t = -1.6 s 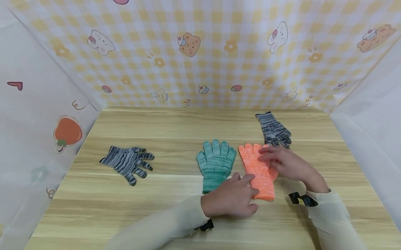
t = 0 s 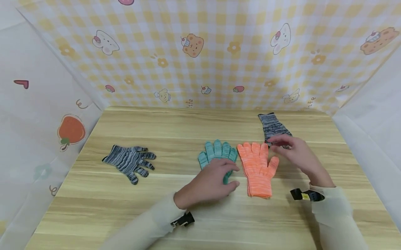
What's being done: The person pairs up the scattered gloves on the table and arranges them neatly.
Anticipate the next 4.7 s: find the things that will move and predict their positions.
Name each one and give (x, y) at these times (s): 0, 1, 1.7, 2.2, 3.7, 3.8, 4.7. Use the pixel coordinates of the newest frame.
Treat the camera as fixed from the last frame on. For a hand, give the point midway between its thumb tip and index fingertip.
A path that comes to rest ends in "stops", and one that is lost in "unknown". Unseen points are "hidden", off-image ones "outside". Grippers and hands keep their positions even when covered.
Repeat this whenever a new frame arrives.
gray striped knit glove: (274, 130) (274, 130) (275, 131) (275, 131) hidden (270, 128) (260, 136)
left hand: (237, 177) (242, 141) (256, 135) (259, 134) (252, 128) (254, 129) (251, 134)
right hand: (269, 145) (286, 132) (285, 133) (284, 135) unknown

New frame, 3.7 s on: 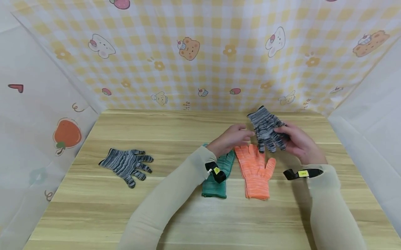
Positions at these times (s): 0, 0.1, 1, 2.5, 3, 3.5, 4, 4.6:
gray striped knit glove: hidden (266, 130) (256, 137) (243, 145) (235, 145) (225, 146) (217, 146) (206, 147)
left hand: (249, 130) (250, 131) (248, 135) (233, 138) (228, 140) (217, 141) (208, 141) (197, 140)

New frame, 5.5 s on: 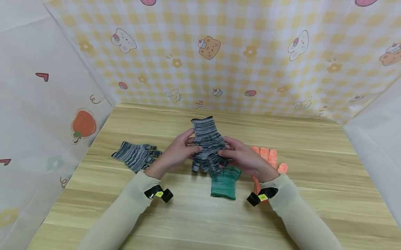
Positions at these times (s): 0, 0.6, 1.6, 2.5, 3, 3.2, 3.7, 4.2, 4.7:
gray striped knit glove: (208, 144) (198, 144) (185, 143) (182, 165) (184, 168) (184, 167) (184, 168) (183, 171) (183, 171)
left hand: (198, 136) (192, 143) (180, 140) (175, 167) (178, 168) (179, 166) (180, 164) (179, 159) (164, 148)
right hand: (214, 145) (203, 146) (194, 139) (192, 162) (195, 166) (197, 165) (196, 155) (197, 152) (194, 145)

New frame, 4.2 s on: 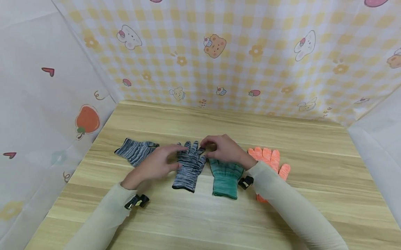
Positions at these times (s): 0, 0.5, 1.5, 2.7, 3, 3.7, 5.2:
gray striped knit glove: (138, 151) (138, 151) (138, 151) (141, 156) (142, 156) (145, 148) (171, 153)
left hand: (182, 157) (167, 146) (127, 140) (123, 145) (126, 150) (127, 141) (156, 148)
right hand: (200, 151) (196, 144) (171, 146) (156, 155) (158, 155) (161, 142) (187, 134)

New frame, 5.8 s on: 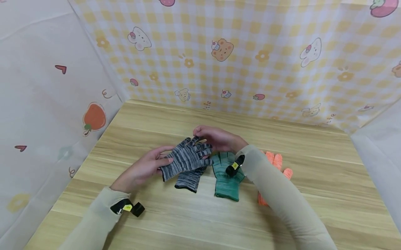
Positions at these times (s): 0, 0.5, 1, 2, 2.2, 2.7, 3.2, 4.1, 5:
gray striped knit glove: (185, 158) (188, 155) (188, 153) (193, 163) (193, 163) (193, 163) (193, 163) (192, 162) (185, 157)
left hand: (171, 155) (171, 153) (171, 153) (178, 168) (177, 168) (178, 168) (176, 166) (175, 166) (171, 152)
right hand: (193, 135) (195, 132) (198, 137) (199, 140) (199, 140) (197, 141) (200, 140) (204, 143) (200, 141)

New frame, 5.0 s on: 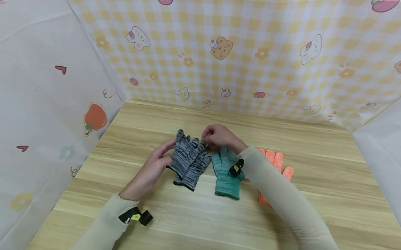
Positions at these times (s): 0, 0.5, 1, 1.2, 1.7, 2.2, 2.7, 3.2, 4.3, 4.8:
gray striped knit glove: (185, 156) (183, 148) (195, 148) (195, 147) (193, 155) (193, 158) (192, 160) stops
left hand: (171, 151) (178, 147) (188, 160) (191, 165) (180, 152) (179, 156) (178, 158) (178, 158) (179, 160) (184, 165)
right hand: (200, 139) (190, 129) (191, 128) (190, 136) (191, 137) (192, 138) (195, 140) (197, 139) (200, 141) (201, 143)

